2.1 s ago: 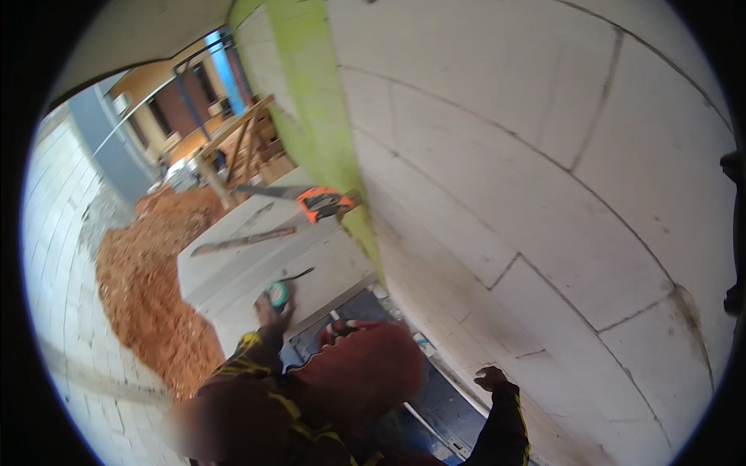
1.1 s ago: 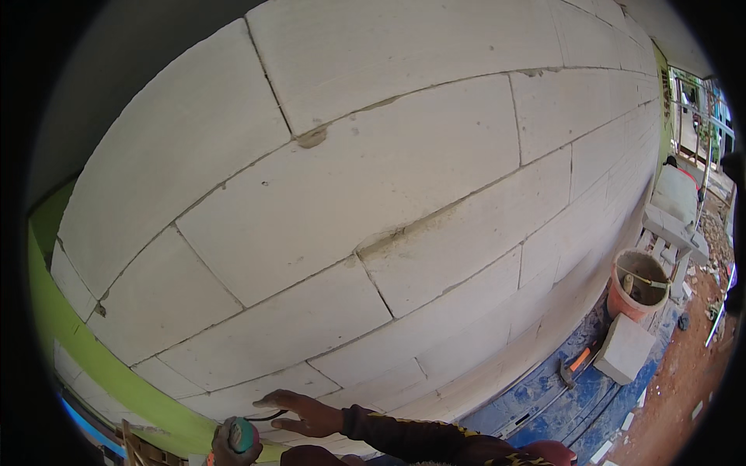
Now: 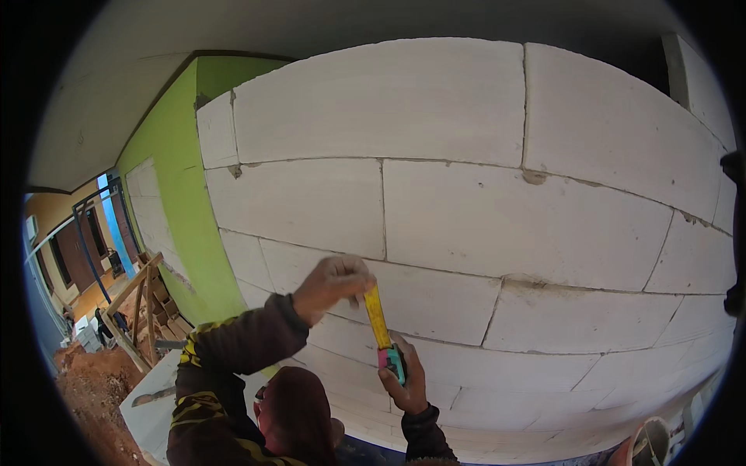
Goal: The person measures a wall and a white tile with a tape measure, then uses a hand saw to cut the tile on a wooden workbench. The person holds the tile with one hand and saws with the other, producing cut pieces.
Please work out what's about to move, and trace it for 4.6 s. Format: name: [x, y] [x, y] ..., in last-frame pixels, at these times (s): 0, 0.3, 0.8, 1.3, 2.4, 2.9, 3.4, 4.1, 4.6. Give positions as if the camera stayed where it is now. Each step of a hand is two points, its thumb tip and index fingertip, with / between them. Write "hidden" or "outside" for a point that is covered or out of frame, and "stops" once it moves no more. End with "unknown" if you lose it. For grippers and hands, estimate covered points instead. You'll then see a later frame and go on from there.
pink and teal tape measure: [393, 365] [373, 404] [379, 355] [377, 340] [369, 334] [379, 336] [370, 336] stops
left hand: [369, 276]/[365, 281] [324, 27]/[331, 37] [392, 29]/[384, 33] [387, 34]/[382, 37] [384, 33]/[376, 37] [361, 31]/[358, 34] [370, 33]/[368, 37] [371, 30]/[368, 32] [372, 26]/[368, 33]
right hand: [378, 375]/[395, 341] [385, 403]/[392, 389] [381, 353]/[388, 344] [393, 335]/[397, 327] [390, 329]/[391, 322] [372, 325]/[379, 319] [384, 328]/[385, 321] [389, 326]/[388, 321] [390, 328]/[390, 322]

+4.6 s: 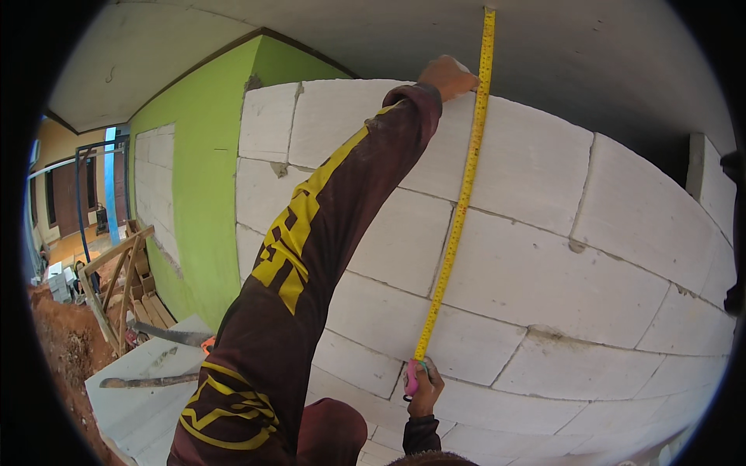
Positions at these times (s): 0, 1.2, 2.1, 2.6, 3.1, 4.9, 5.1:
pink and teal tape measure: [416, 376] [444, 406] [542, 428] [580, 420] [585, 415] [492, 454] [411, 459]
left hand: [478, 82]/[468, 84] [465, 63]/[450, 82] [461, 77]/[440, 85] [455, 76]/[435, 82] [449, 75]/[430, 80] unknown
right hand: [417, 367]/[416, 361] [442, 398]/[439, 389] [550, 422]/[545, 416] [587, 412]/[583, 408] [592, 404]/[589, 402] [497, 456]/[508, 430] [419, 450]/[406, 441]

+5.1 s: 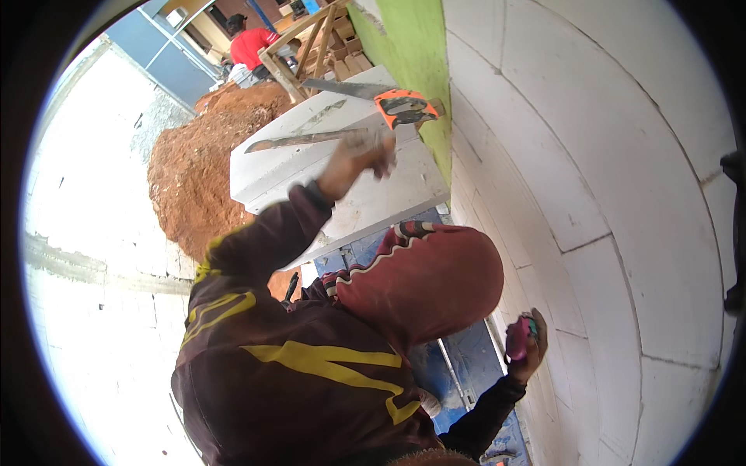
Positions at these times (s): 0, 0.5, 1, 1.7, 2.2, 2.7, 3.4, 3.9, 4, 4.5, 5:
pink and teal tape measure: [520, 338] [467, 251] [463, 217] [470, 190] [477, 204] [477, 218] [469, 229] [507, 265] [517, 287] [520, 424] hidden
long white block: [371, 203] [356, 225] [361, 224] [365, 217] [368, 230] [369, 236] [365, 232] [412, 223] [427, 230] [509, 330] [440, 414]
left hand: [376, 140]/[381, 155] [263, 248]/[266, 265] [268, 250]/[281, 266] [259, 231]/[257, 254] [262, 240]/[262, 259] [260, 250]/[264, 264] [252, 251]/[259, 259] [288, 190]/[295, 205] [299, 182]/[305, 199] [414, 148]/[410, 167] [498, 251]/[490, 262]
right hand: [533, 340]/[535, 313] [467, 241]/[461, 230] [455, 206]/[448, 191] [463, 186]/[461, 168] [465, 168]/[465, 204] [461, 184]/[451, 199] [461, 194]/[448, 198] [524, 227]/[506, 232] [540, 247]/[520, 250] [571, 406]/[561, 389] outside

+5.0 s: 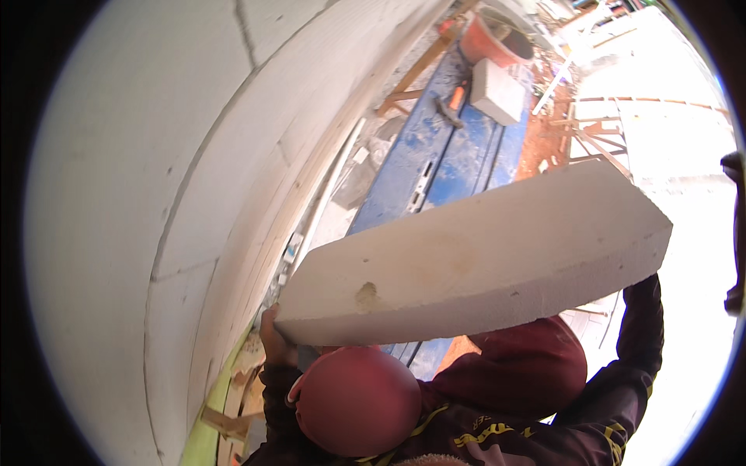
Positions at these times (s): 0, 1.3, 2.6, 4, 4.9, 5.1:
pink and teal tape measure: hidden [505, 290] [459, 301] [447, 325] stops
long white block: [472, 259] [439, 191] [450, 201] stops
left hand: [269, 306]/[284, 303] [358, 98]/[350, 102] [481, 284]/[456, 261] [465, 306]/[463, 317] stops
right hand: [610, 198]/[591, 189] [508, 281]/[504, 262] [470, 273]/[458, 271] [514, 273]/[512, 265] [516, 270]/[516, 263] [517, 270]/[517, 262]

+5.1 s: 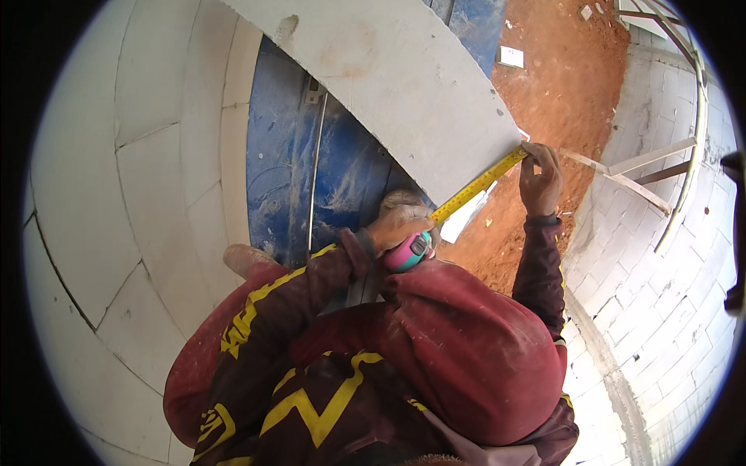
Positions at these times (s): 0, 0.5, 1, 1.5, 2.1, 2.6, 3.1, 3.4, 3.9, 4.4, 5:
right hand: [529, 156]/[526, 143] [531, 152]/[527, 139] [528, 154]/[527, 146] [527, 155]/[525, 142] [529, 152]/[526, 143] [525, 150]/[524, 145] [528, 152]/[525, 143] [527, 151]/[525, 142] [522, 145]/[520, 138] stops

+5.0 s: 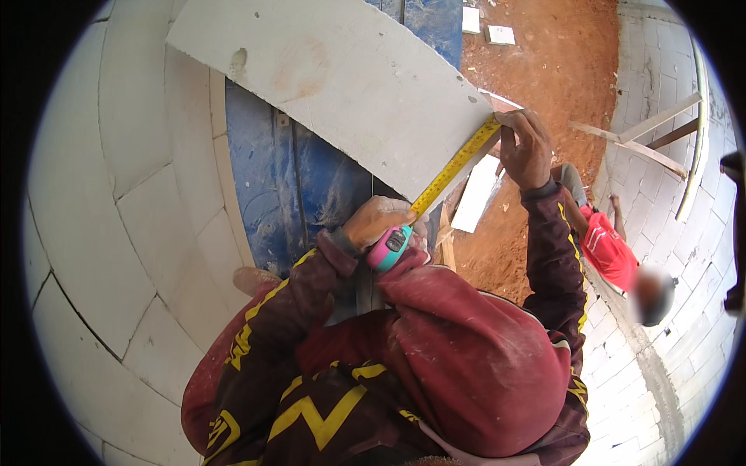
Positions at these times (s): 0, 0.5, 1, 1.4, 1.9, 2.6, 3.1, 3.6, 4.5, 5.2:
pink and teal tape measure: [389, 248] [387, 247] [386, 247] [373, 242] [199, 236] [172, 114] [171, 99] [174, 95] [172, 97] [167, 98]
left hand: [413, 215]/[425, 222] [413, 215]/[421, 221] [412, 217]/[419, 224] [406, 217]/[412, 220] [229, 181]/[249, 180] [177, 74]/[192, 75] [178, 61]/[193, 64] stops
right hand: [504, 126]/[501, 118] [509, 133]/[509, 128] [500, 128]/[497, 118] [523, 138]/[523, 135] [412, 41]/[406, 33] outside outside outside outside outside

